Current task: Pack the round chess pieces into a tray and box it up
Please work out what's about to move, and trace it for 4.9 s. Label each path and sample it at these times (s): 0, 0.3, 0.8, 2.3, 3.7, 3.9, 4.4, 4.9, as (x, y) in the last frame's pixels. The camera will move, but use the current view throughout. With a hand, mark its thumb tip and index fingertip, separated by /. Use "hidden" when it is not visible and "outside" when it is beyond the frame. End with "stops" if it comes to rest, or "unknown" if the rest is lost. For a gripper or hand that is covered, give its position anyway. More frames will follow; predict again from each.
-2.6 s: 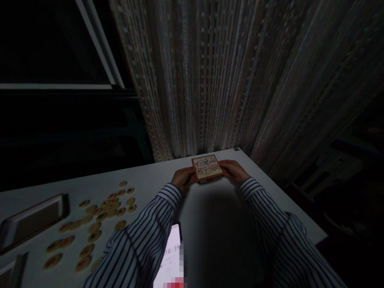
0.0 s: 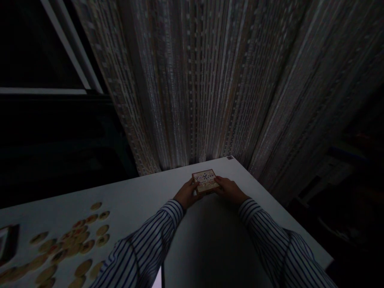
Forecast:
right hand: (215, 190)/(214, 179) (215, 190)/(214, 179) (212, 184)/(210, 175) (210, 181)/(209, 172) (209, 180)/(207, 171) (209, 180)/(207, 171) (211, 181)/(211, 172) (212, 182)/(213, 171)

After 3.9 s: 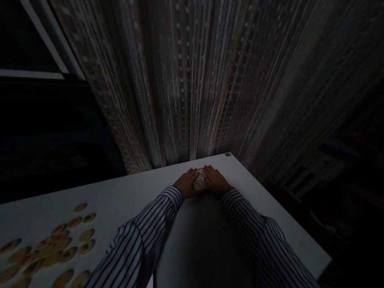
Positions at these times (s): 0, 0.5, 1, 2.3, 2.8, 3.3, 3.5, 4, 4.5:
right hand: (206, 178)/(203, 169) (208, 179)/(208, 170) (208, 180)/(210, 169) (214, 191)/(211, 178) (214, 191)/(212, 178) (219, 195)/(215, 180) (220, 196)/(216, 182) (211, 214)/(207, 198) (187, 265)/(182, 241)

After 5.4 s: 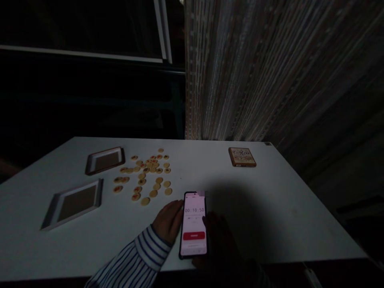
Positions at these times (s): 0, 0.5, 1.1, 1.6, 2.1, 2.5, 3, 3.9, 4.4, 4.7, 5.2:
smartphone with lit timer screen: (194, 223) (196, 224) (198, 221) (193, 224) (173, 247) stops
left hand: (181, 215)/(185, 203) (182, 217)/(187, 203) (188, 213)/(192, 209) (156, 223)/(161, 218) (121, 229)/(129, 222) (99, 232)/(109, 226) (79, 239)/(89, 230) (22, 248)/(24, 241) (20, 238)/(28, 231) (29, 231)/(39, 223) (39, 227)/(46, 219)
right hand: (197, 262)/(205, 220) (196, 257)/(201, 222) (197, 257)/(201, 221) (210, 222)/(209, 206) (183, 213)/(178, 203) (162, 208)/(157, 201) (143, 211)/(139, 206) (103, 211)/(105, 206) (98, 205)/(102, 206) (90, 204)/(95, 204) (90, 199)/(103, 200)

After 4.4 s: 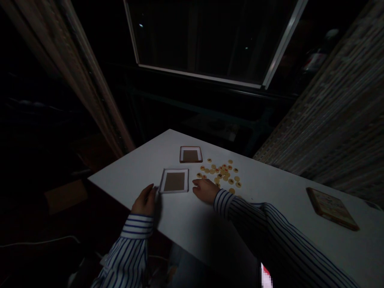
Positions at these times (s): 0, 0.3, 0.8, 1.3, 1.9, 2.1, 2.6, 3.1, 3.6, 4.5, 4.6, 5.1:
white square box tray: (175, 181) (175, 181) (175, 181) (176, 180) (175, 179) (175, 176) (177, 172) (186, 169) (202, 170) (226, 173) (229, 174) (242, 174)
left hand: (155, 189)/(153, 185) (158, 187)/(157, 182) (159, 186)/(158, 181) (162, 186)/(161, 180) (161, 187)/(159, 180) (161, 185)/(158, 178) (163, 183)/(161, 176) (172, 182)/(169, 174) (189, 182)/(185, 173) (214, 183)/(210, 174) (216, 184)/(213, 174) (229, 183)/(225, 174)
right hand: (195, 189)/(194, 190) (190, 185)/(189, 186) (188, 181)/(191, 184) (187, 181)/(190, 188) (188, 183)/(188, 188) (189, 180)/(187, 182) (193, 178)/(189, 175) (204, 178)/(199, 174) (219, 181)/(214, 175) (244, 184)/(240, 179) (247, 185)/(243, 180) (261, 187)/(256, 181)

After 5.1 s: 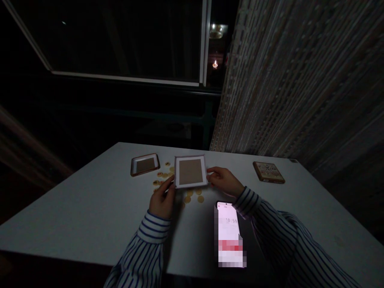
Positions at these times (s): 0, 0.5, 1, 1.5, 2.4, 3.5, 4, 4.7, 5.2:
white square box tray: (191, 171) (201, 169) (210, 169) (215, 169) (223, 175) (225, 181) stops
left hand: (175, 185)/(174, 176) (186, 182)/(184, 174) (196, 180)/(193, 172) (202, 180)/(201, 172) (211, 188)/(210, 180) (213, 190)/(214, 185) (214, 191)/(215, 184) (216, 191)/(217, 185) (217, 191)/(219, 185)
right hand: (207, 178)/(205, 173) (216, 176)/(214, 172) (225, 176)/(222, 173) (230, 175)/(228, 173) (238, 184)/(235, 181) (239, 189)/(236, 185) (239, 190)/(236, 185) stops

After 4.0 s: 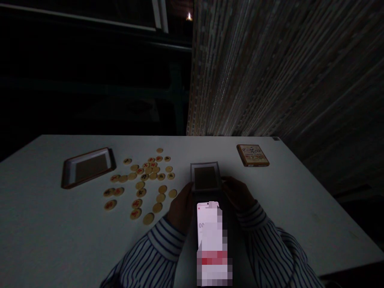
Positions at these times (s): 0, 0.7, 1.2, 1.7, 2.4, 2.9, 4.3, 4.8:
left hand: (191, 193)/(193, 182) (193, 194)/(196, 183) (195, 194)/(198, 183) (194, 194)/(195, 183) (195, 194)/(197, 184) (195, 195)/(197, 185) (127, 206)/(127, 195) (104, 214)/(106, 205)

